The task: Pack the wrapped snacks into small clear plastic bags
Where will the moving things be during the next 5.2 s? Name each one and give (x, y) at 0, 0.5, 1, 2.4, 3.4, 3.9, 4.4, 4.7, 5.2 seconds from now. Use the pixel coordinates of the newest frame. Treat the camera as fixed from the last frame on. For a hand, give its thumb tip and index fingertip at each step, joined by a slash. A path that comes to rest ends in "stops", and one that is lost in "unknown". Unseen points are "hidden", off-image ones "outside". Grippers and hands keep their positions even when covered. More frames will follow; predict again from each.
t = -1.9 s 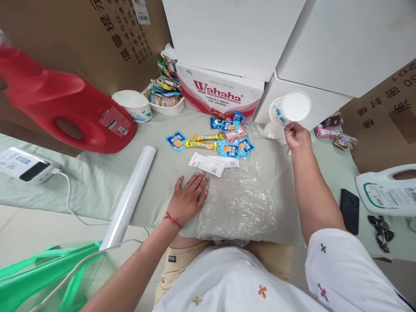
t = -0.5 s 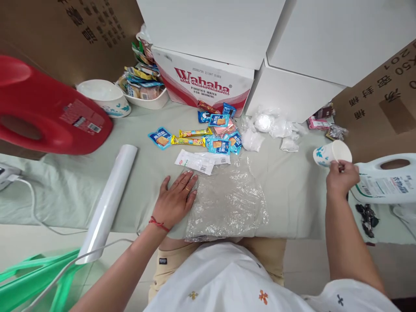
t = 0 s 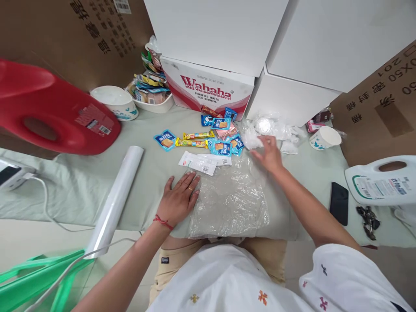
white paper bowl with blue pattern: (325, 138) (325, 138) (325, 138) (325, 138) (325, 138) (325, 138) (325, 138) (315, 130) hidden
white paper bowl with blue pattern: (115, 102) (115, 102) (110, 100) (131, 107) (308, 89) (365, 142) (334, 138) (325, 125) (321, 112)
right hand: (259, 146)/(262, 138) (244, 122)/(251, 125) (135, 111)/(126, 109) (146, 124)/(139, 126) (298, 115)/(312, 110) (352, 158)/(361, 155) unknown

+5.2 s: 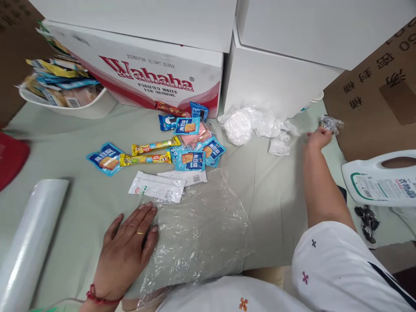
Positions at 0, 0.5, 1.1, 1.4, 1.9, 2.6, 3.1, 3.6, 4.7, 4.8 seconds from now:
white plastic tray: (70, 104) (70, 104) (70, 104) (64, 108) (94, 127) (343, 144) (319, 122) (321, 114) stops
clear plastic bowl: hidden hidden (35, 46) (35, 46) (35, 46) (35, 46) (35, 46) (35, 46) (49, 164) (39, 187)
right hand: (325, 118)/(322, 120) (320, 111)/(317, 113) (100, 122)/(80, 103) (92, 121)/(88, 120) (135, 155)/(142, 155) (345, 176)/(343, 173) (311, 135)/(311, 132) (322, 115)/(317, 109) (113, 164)/(111, 165) (116, 180)/(114, 181)

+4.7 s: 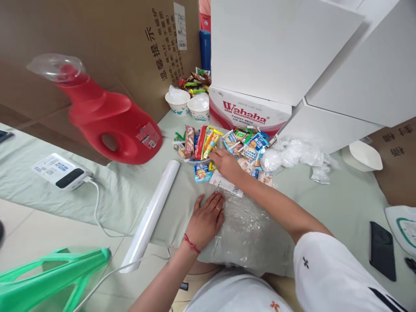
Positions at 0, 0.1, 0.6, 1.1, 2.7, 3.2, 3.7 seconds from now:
clear plastic bowl: (197, 152) (199, 162) (272, 131) (403, 202) (370, 148) stops
white paper bowl with blue pattern: (200, 107) (200, 107) (200, 107) (200, 107) (200, 107) (195, 111) (323, 127)
right hand: (212, 159)/(208, 160) (216, 168)/(212, 170) (277, 140)/(282, 145) (397, 221)/(390, 217) (268, 150)/(266, 151) (199, 115)/(200, 118) (324, 147)/(329, 150)

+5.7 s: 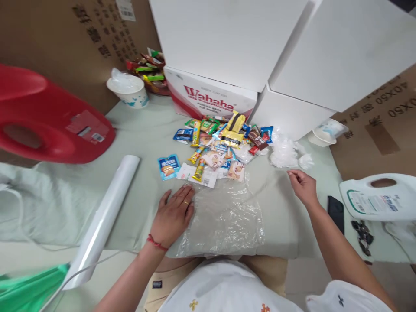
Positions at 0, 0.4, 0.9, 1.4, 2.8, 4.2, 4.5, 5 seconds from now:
white paper bowl with blue pattern: (129, 92) (129, 92) (126, 86) (233, 117) (330, 152) stops
pale pink snack packet: (237, 171) (237, 171) (237, 171) (237, 171) (237, 171) hidden (224, 216) (222, 219)
left hand: (193, 204)/(198, 191) (191, 204)/(198, 191) (190, 204)/(196, 189) (191, 204)/(198, 191) (196, 205)/(198, 189) (190, 227)/(197, 200) stops

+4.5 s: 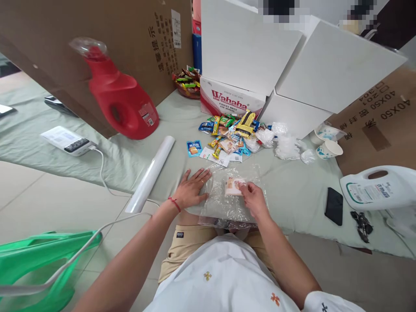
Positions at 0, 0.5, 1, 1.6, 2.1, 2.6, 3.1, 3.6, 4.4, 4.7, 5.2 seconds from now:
clear plastic wrap sheet: (231, 196) (231, 196) (231, 196) (230, 195) (232, 195) (229, 183) (235, 185) (236, 189) (228, 194) (220, 192) (229, 194)
pale pink snack packet: (235, 186) (233, 191) (233, 191) (233, 191) (233, 191) (233, 191) (235, 188) (236, 191) (231, 195) (224, 192) (233, 194)
pale pink snack packet: (227, 146) (227, 146) (239, 151) (231, 186) (231, 184) (231, 184) (235, 182) (235, 185) (229, 189) (223, 187) (232, 190)
left hand: (207, 194)/(213, 174) (206, 195)/(213, 175) (206, 194)/(212, 174) (197, 218)/(207, 202) (207, 219)/(215, 218) (200, 179)/(197, 175) (232, 181)/(234, 180) (231, 183)/(232, 184) (217, 187)/(220, 193) (196, 183)/(200, 181) (227, 189)/(224, 192)
right hand: (241, 185)/(241, 189) (237, 157)/(229, 150) (235, 161)/(238, 143) (238, 195)/(236, 175) (255, 222)/(248, 210) (256, 178)/(255, 180) (240, 167)/(239, 160) (237, 175)/(236, 177) (238, 197)/(228, 194) (241, 202)/(228, 196) (238, 202)/(226, 195)

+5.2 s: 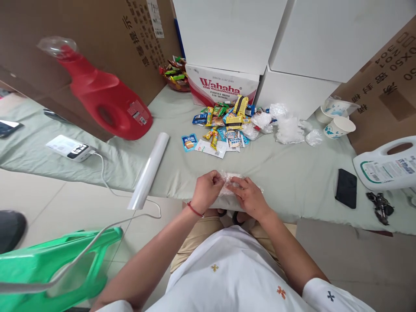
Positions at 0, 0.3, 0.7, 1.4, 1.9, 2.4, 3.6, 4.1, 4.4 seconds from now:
clear plastic wrap sheet: (229, 185) (235, 186) (238, 186) (235, 182) (235, 181) (236, 183) (291, 182) (323, 110) (323, 110)
pale pink snack packet: (231, 185) (234, 186) (235, 185) (235, 182) (235, 181) (236, 183) (291, 183) (323, 110) (323, 110)
pale pink snack packet: (230, 180) (234, 182) (234, 181) (234, 179) (235, 179) (236, 181) (290, 180) (323, 109) (323, 109)
left hand: (223, 180)/(221, 184) (227, 181)/(233, 178) (227, 183)/(231, 179) (237, 189)/(239, 188) (218, 185)/(224, 178) (228, 181)/(237, 174) (249, 185)/(251, 178) (223, 181)/(217, 187) (229, 182)/(221, 192)
right hand: (237, 192)/(224, 186) (252, 187)/(243, 182) (248, 185)/(250, 187) (242, 176)/(241, 179) (233, 194)/(227, 180) (242, 207)/(229, 198) (298, 175)/(297, 178) (362, 104)/(351, 109) (318, 134)/(322, 135)

